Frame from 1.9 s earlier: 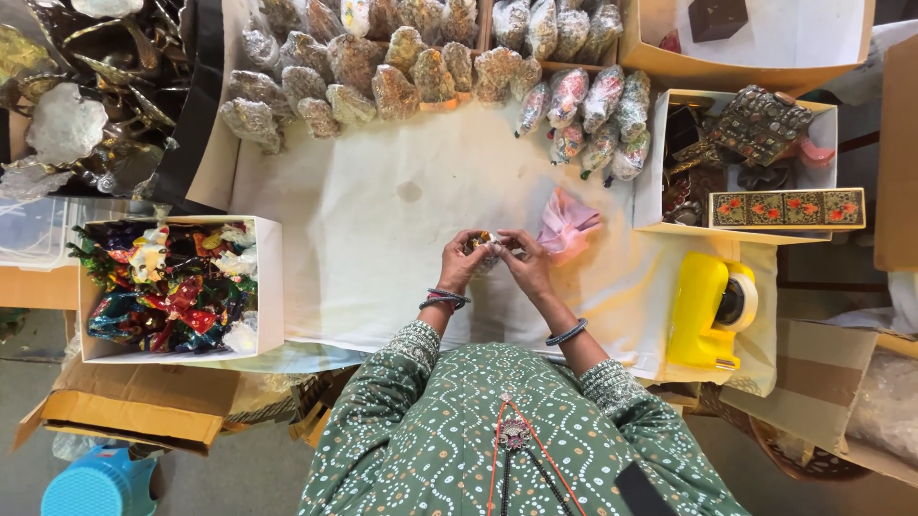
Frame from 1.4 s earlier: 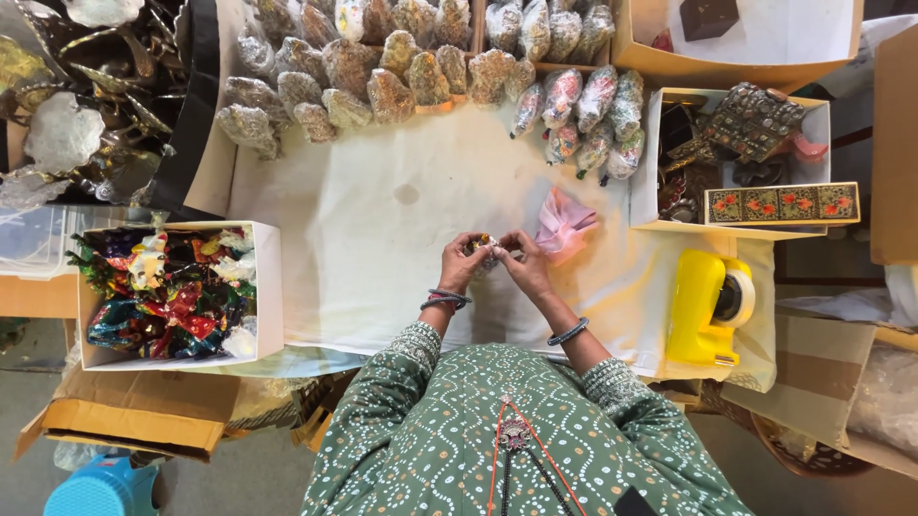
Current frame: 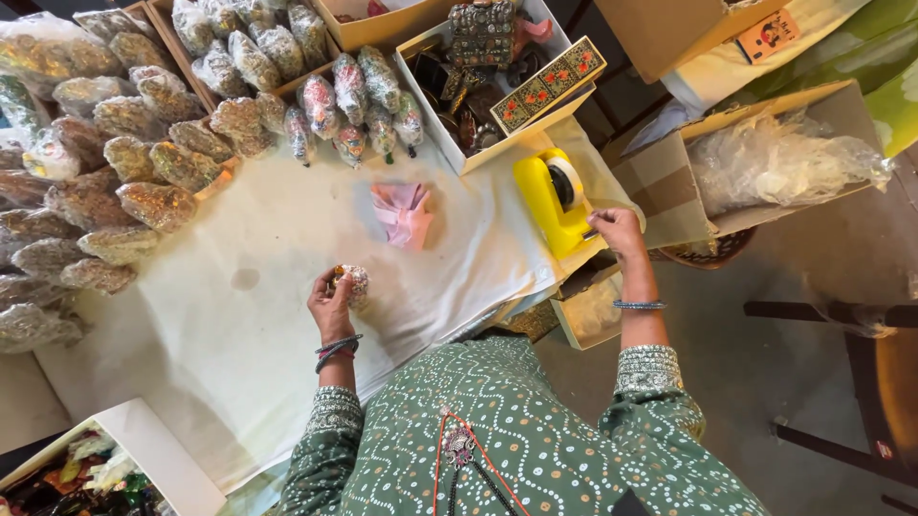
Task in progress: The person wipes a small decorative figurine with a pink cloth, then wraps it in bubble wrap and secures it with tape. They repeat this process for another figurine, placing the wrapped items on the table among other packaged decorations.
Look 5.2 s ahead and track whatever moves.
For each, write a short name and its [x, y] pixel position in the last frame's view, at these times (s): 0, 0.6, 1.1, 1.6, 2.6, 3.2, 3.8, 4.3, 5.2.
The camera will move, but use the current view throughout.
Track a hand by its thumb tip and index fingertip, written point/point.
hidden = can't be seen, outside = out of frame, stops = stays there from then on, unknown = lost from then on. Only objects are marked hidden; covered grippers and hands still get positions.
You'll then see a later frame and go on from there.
bubble-wrapped white figurine: [351, 284] [348, 282] [350, 282] [347, 290] [345, 287] [348, 283] [349, 288] [351, 280] [324, 287]
left hand: [345, 274]/[338, 266] [343, 274]/[335, 265] [346, 277]/[340, 269] [342, 282]/[333, 275] [345, 283]/[338, 273] [343, 281]/[339, 272] [335, 284]/[331, 274] [315, 282]/[311, 267] [335, 294]/[314, 283]
right hand: [588, 216]/[588, 214] [601, 239]/[601, 243] [592, 244]/[592, 228] [370, 273]/[376, 274] [345, 274]/[355, 272] [347, 278]/[353, 264] [373, 252]/[378, 254] [353, 292]/[345, 251] [339, 292]/[317, 271]

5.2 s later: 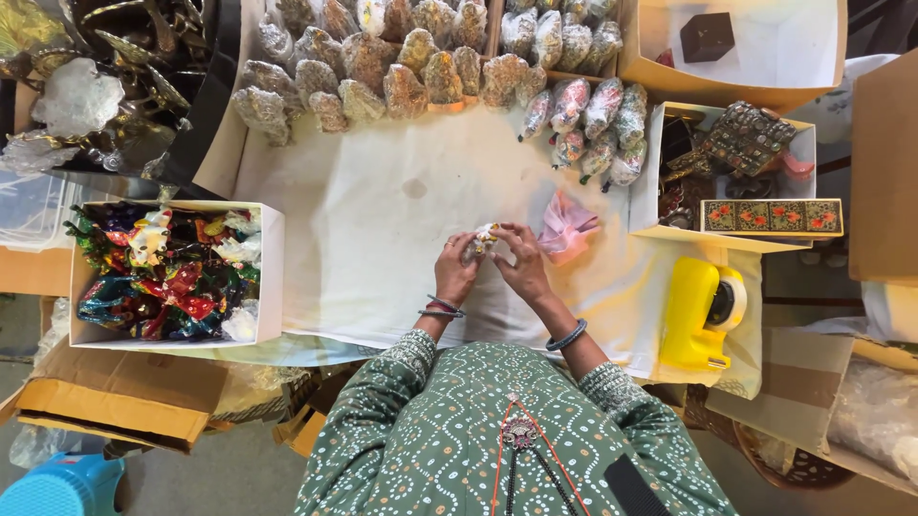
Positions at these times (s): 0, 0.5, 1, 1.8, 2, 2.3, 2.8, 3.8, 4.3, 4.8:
bubble-wrapped white figurine: [483, 242] [483, 243] [482, 241] [486, 240] [488, 240] [488, 238] [489, 239] [498, 236] [508, 239] [506, 238]
left hand: [484, 253]/[476, 232] [480, 255]/[479, 235] [478, 258]/[475, 229] [481, 259]/[481, 236] [480, 259]/[482, 238] [481, 258]/[480, 233] [480, 260]/[483, 233] [495, 248]/[494, 229] stops
right hand: [492, 255]/[493, 227] [489, 246]/[489, 232] [481, 234]/[490, 233] [496, 259]/[484, 248] [496, 263]/[482, 248] [492, 261]/[484, 246] [495, 257]/[492, 238] [766, 365]/[769, 366] [730, 365]/[726, 364] [726, 385]/[722, 387]

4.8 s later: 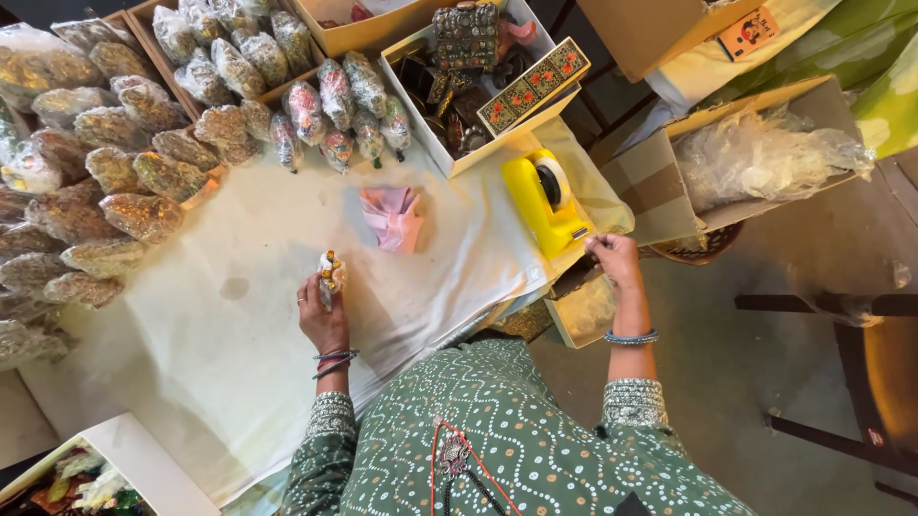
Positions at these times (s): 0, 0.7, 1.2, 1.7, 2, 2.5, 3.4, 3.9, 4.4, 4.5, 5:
right hand: [587, 239]/[587, 242] [471, 260]/[470, 260] [320, 289]/[317, 282] [326, 289]/[329, 280] [322, 286]/[325, 280] [324, 287]/[327, 280] [330, 284]/[329, 262] [331, 282]/[317, 263] [336, 279]/[342, 271] [338, 281]/[346, 274] [353, 280]/[356, 273]

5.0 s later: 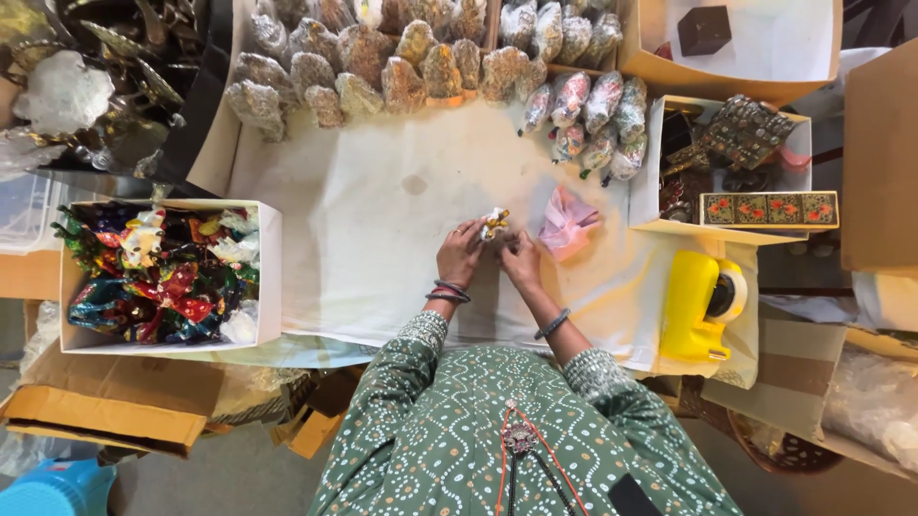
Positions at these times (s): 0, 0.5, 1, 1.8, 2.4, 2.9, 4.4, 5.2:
bubble-wrapped white figurine: [492, 225] [490, 234] [489, 247] [495, 240] [490, 240] [484, 249] [490, 256] [483, 265]
left hand: [485, 243]/[486, 217] [488, 244]/[484, 226] [491, 261]/[489, 236] [479, 259]/[489, 225] [482, 235]/[488, 232] [480, 230]/[488, 244] [477, 242]/[494, 245] [463, 234]/[490, 245]
right hand: [499, 242]/[504, 239] [506, 249]/[511, 233] [500, 261]/[503, 223] [499, 250]/[503, 235] [505, 249]/[507, 230] [489, 267]/[491, 225] [504, 233]/[503, 232] [499, 248]/[486, 229]

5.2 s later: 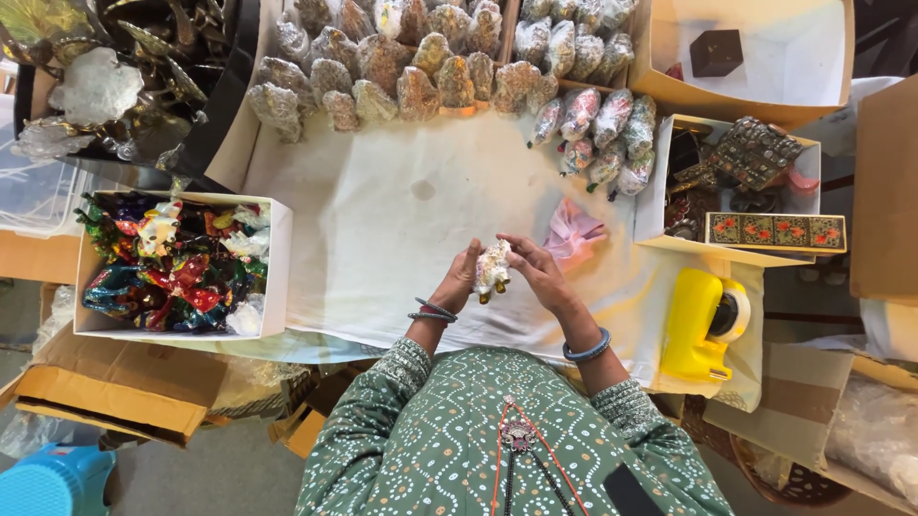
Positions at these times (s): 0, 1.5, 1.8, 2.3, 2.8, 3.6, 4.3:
bubble-wrapped white figurine: [492, 271] [507, 269] [517, 270] [521, 271] [522, 267] [532, 279] [527, 280]
left hand: [474, 239]/[499, 253] [517, 263]/[516, 256] [523, 263]/[525, 257] [529, 263]/[529, 258] [528, 260]/[528, 253] [541, 278]/[538, 268] [536, 279]/[534, 268]
right hand: [508, 255]/[497, 236] [725, 349]/[729, 353] [725, 368]/[730, 369] [730, 378]/[733, 380] [716, 393]/[714, 394] [625, 318]/[621, 313] [545, 276]/[551, 276]

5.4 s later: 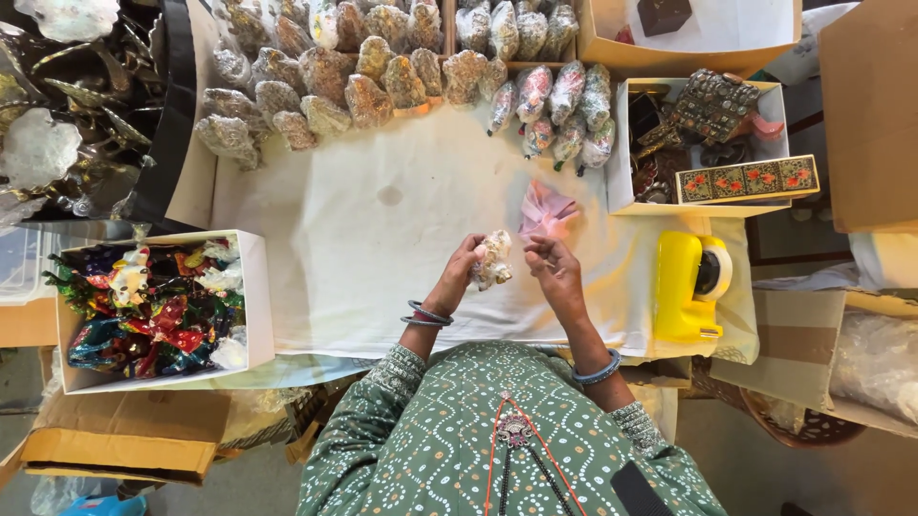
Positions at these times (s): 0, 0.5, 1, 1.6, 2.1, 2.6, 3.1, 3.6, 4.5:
bubble-wrapped white figurine: [492, 259] [496, 260] [489, 252] [510, 204] [531, 147] [527, 127] [525, 134] [529, 126] [529, 126]
pink cloth: [546, 214] [546, 214] [546, 214] [546, 214] [546, 214] [546, 214] [546, 214] [546, 214] [482, 200]
left hand: [479, 251]/[492, 239] [488, 275]/[487, 227] [435, 247]/[427, 227] [416, 254]/[419, 254] [406, 250]/[415, 252] [403, 247]/[413, 251] [403, 247]/[413, 250] [401, 247]/[411, 250] [360, 277]/[367, 275]
right hand: [531, 252]/[535, 239] [502, 273]/[511, 231] [494, 258]/[498, 240] [504, 213]/[521, 202] [521, 148]/[539, 150] [517, 124]/[533, 130] [507, 150]/[530, 143] [518, 156]/[533, 151] [484, 219]/[491, 199]

